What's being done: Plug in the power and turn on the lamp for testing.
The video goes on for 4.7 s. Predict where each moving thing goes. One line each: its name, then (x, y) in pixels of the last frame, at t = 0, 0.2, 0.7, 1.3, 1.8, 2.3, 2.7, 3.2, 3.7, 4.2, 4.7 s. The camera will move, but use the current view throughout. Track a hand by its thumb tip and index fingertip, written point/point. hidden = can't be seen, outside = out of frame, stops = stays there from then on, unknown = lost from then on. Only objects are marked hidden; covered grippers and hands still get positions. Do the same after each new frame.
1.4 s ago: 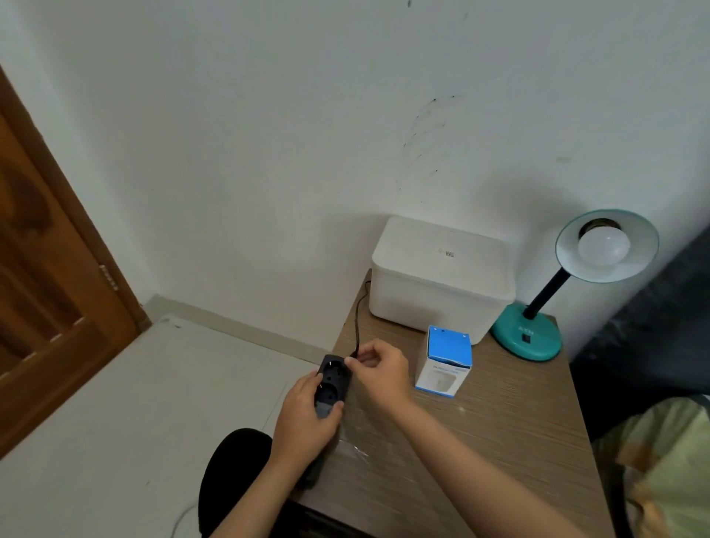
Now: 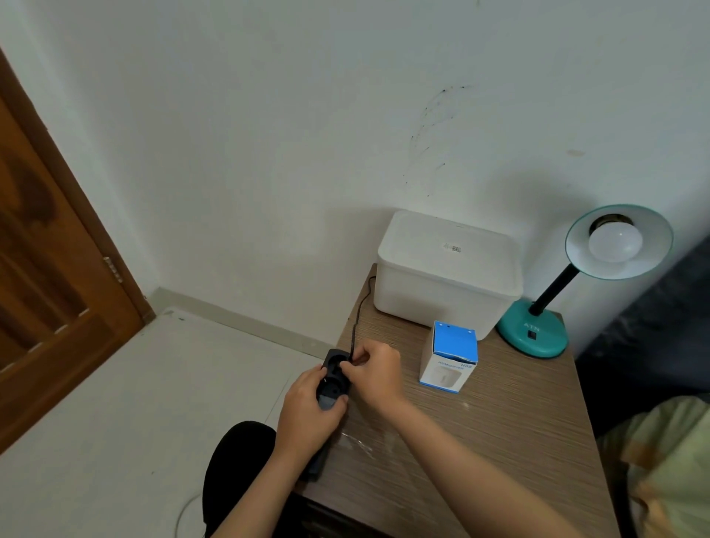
black power plug with cord: (351, 361) (349, 361) (338, 360) stops
left hand: (345, 394)/(327, 365) (346, 395)/(327, 365) (345, 397)/(330, 368) (458, 442)/(451, 413) (529, 396)/(510, 357) stops
right hand: (345, 364)/(349, 367) (344, 367)/(349, 367) (336, 362)/(340, 359) (477, 435)/(475, 429) (539, 357)/(550, 338) (528, 347)/(530, 336) (529, 346)/(533, 330) (528, 346)/(533, 331) (528, 346)/(534, 331) stops

